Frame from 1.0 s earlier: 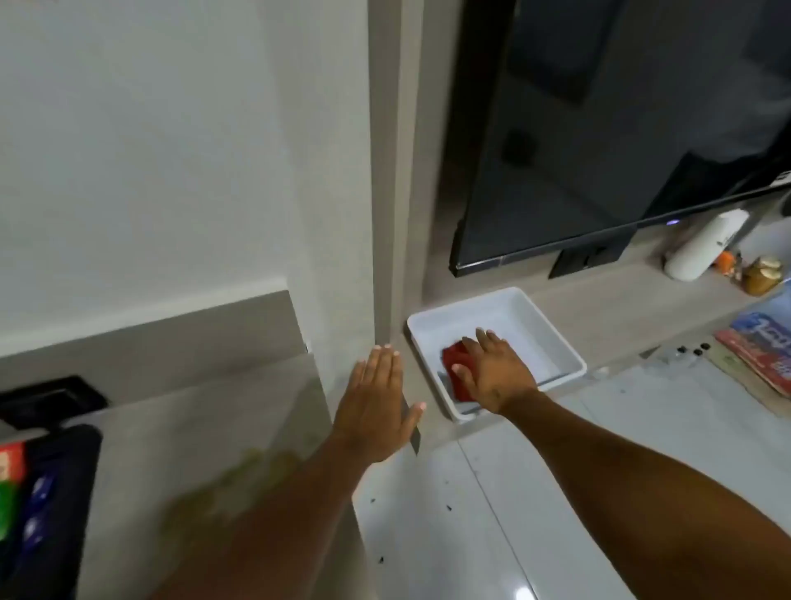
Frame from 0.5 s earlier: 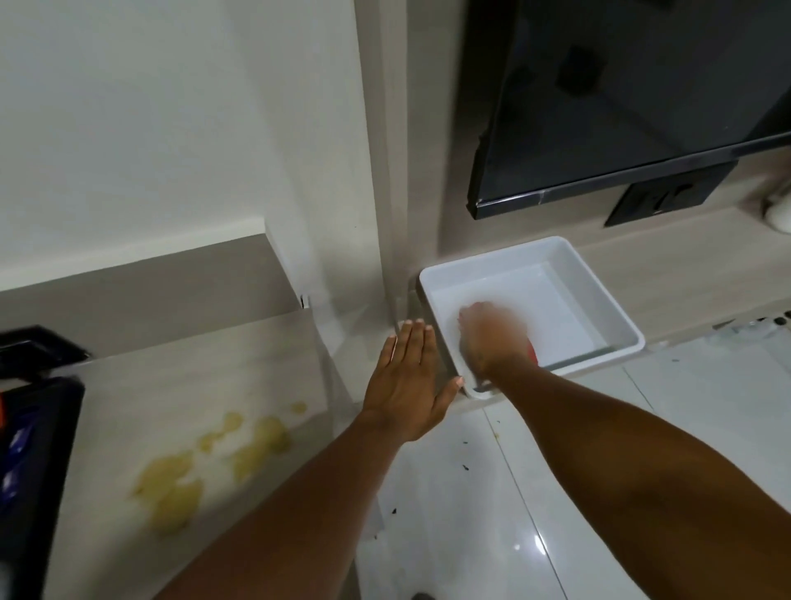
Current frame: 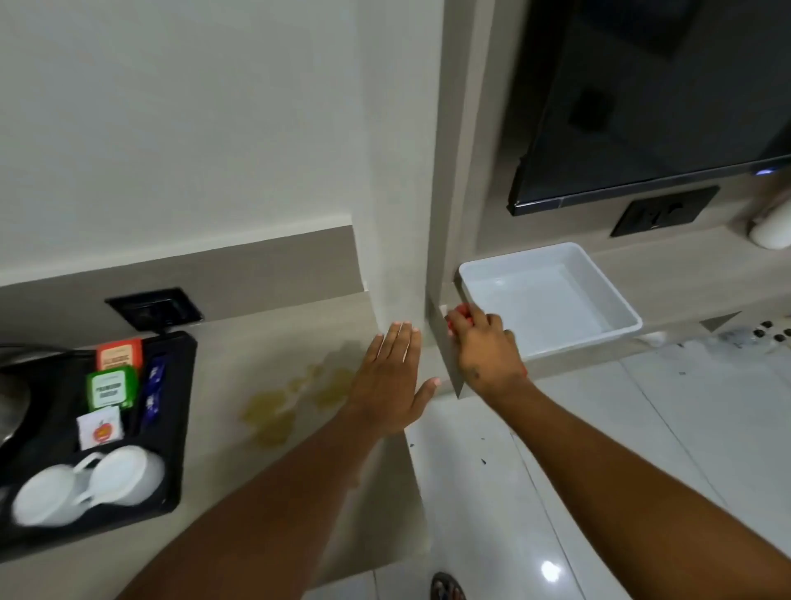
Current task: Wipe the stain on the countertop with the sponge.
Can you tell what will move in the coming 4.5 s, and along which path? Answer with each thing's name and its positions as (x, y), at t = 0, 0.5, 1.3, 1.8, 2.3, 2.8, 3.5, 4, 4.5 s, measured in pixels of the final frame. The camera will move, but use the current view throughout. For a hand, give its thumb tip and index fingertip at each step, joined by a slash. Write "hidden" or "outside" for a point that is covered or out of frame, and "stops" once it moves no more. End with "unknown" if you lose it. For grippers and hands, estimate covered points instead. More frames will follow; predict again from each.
red sponge: (460, 317) (354, 481) (356, 411) (351, 365) (339, 346) (324, 337) (260, 320) (256, 333) (276, 380)
left hand: (436, 376)/(413, 334) (273, 525)/(249, 468) (261, 543)/(236, 484) stops
right hand: (457, 342)/(452, 315) (335, 503)/(347, 473) (349, 425)/(359, 409) (347, 377)/(351, 365) (334, 357)/(339, 347) (324, 345)/(329, 338) (254, 333)/(256, 326) (257, 344)/(255, 338) (285, 394)/(277, 388)

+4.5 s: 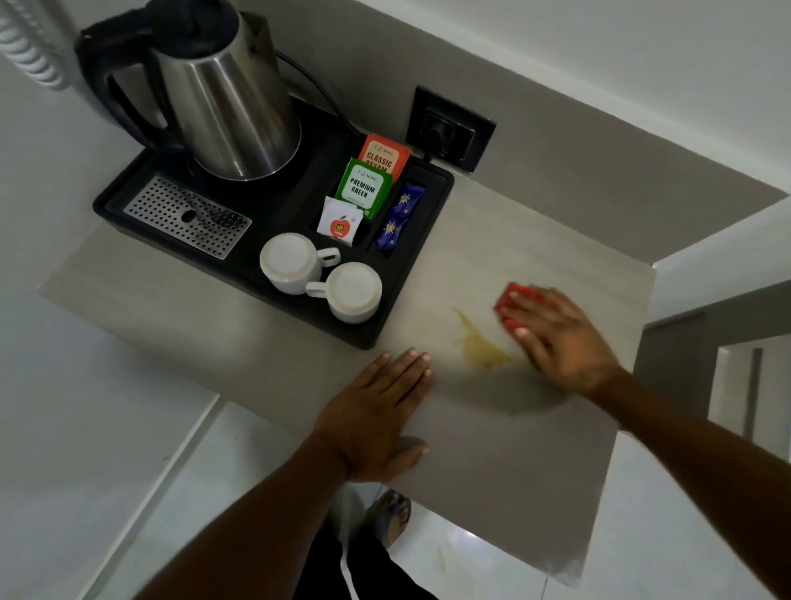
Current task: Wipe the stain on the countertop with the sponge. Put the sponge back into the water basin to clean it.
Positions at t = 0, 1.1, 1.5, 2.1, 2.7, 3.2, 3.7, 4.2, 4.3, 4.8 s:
red sponge: (517, 303) (477, 309) (586, 376) (497, 410) (442, 398) (414, 433) (419, 414) (560, 477) (569, 468) outside
left hand: (422, 441)/(426, 369) (421, 441)/(417, 369) (387, 454)/(378, 380) (359, 450)/(355, 370) (352, 448)/(351, 369) (321, 426)/(329, 368) (343, 426)/(357, 380) (373, 450)/(373, 376) (407, 466)/(415, 389) (743, 486)/(755, 405)
right hand: (521, 327)/(506, 308) (468, 339)/(461, 316) (573, 390)/(572, 369) (483, 438)/(485, 411) (428, 425)/(429, 399) (398, 467)/(404, 436) (381, 425)/(400, 402) (535, 476)/(558, 464) (545, 474)/(560, 457) outside

